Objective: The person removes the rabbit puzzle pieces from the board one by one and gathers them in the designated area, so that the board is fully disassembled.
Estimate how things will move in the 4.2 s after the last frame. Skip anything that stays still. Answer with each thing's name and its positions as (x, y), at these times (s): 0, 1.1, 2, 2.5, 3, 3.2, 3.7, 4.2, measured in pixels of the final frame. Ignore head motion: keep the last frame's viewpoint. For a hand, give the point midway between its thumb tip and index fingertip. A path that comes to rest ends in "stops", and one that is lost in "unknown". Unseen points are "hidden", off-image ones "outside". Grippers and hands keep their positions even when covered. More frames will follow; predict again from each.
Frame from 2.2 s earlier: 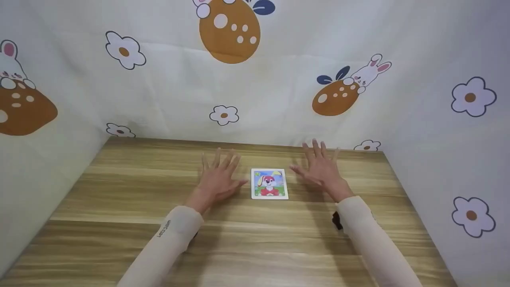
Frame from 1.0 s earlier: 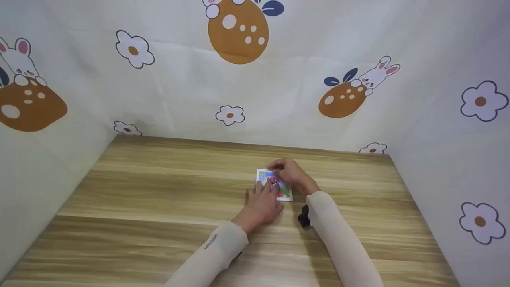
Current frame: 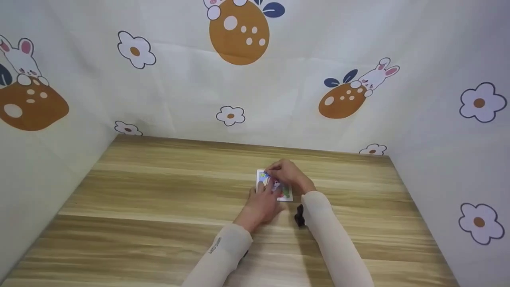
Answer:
green and blue corner puzzle piece: (263, 175) (261, 174) (293, 162) (304, 172) (303, 175) stops
right hand: (264, 175) (260, 174) (294, 160) (305, 171) (302, 173) (302, 175) (298, 171) (286, 168)

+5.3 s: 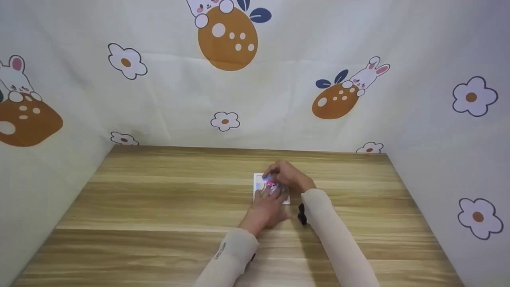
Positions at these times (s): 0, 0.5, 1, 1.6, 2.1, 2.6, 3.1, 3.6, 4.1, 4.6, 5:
blue and red edge puzzle piece: (270, 179) (270, 178) (270, 177) (291, 170) (310, 171) (311, 179) stops
right hand: (267, 181) (268, 181) (268, 176) (287, 170) (309, 170) (309, 177) (309, 177) (297, 171) (279, 181) stops

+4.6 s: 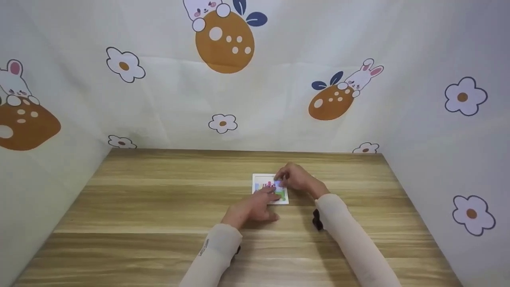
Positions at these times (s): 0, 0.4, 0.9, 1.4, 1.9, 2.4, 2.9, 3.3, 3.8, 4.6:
yellow and blue corner puzzle piece: (279, 181) (279, 181) (278, 179) (294, 168) (312, 168) (324, 176) (322, 179) stops
right hand: (275, 185) (276, 185) (276, 182) (291, 169) (309, 169) (322, 176) (320, 180) (320, 179) (299, 172) (264, 182)

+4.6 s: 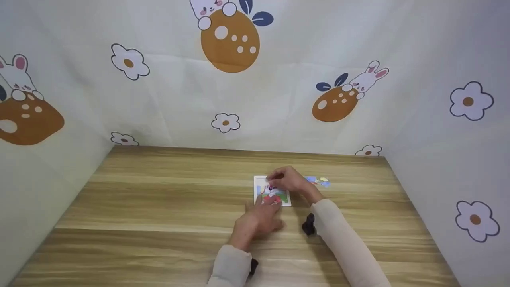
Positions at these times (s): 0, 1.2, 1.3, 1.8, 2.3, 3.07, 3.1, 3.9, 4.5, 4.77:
rabbit ear edge puzzle piece: (262, 191) (262, 190) (262, 190) (261, 189) (263, 188) (274, 176) (276, 175) (296, 184) (300, 188) (300, 188)
right hand: (266, 182) (263, 188) (263, 187) (263, 188) (265, 186) (277, 176) (279, 176) (298, 183) (300, 189) (300, 188)

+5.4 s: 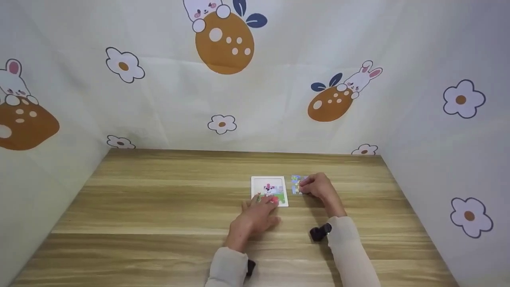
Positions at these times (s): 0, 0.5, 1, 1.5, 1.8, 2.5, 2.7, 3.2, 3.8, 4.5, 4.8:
rabbit face puzzle piece: (269, 190) (269, 190) (269, 190) (270, 191) (270, 190) (270, 191) (270, 190) (269, 187) (292, 184) (311, 191) (310, 190)
right hand: (298, 191) (292, 182) (274, 180) (266, 187) (266, 188) (266, 188) (266, 188) (268, 181) (289, 178) (310, 186) (308, 187)

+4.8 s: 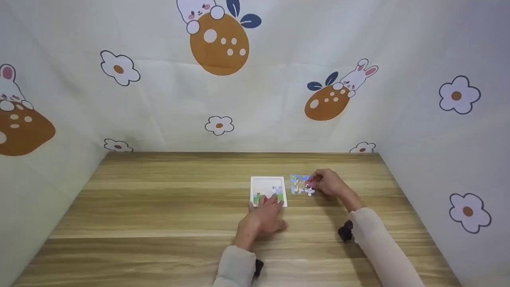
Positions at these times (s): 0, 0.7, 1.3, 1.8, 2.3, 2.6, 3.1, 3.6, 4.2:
pale blue and green edge puzzle piece: (277, 191) (277, 191) (277, 191) (278, 191) (279, 191) (278, 190) (278, 183) (293, 180) (316, 185)
right hand: (307, 186) (308, 191) (290, 185) (280, 190) (280, 193) (279, 192) (281, 183) (296, 180) (318, 183)

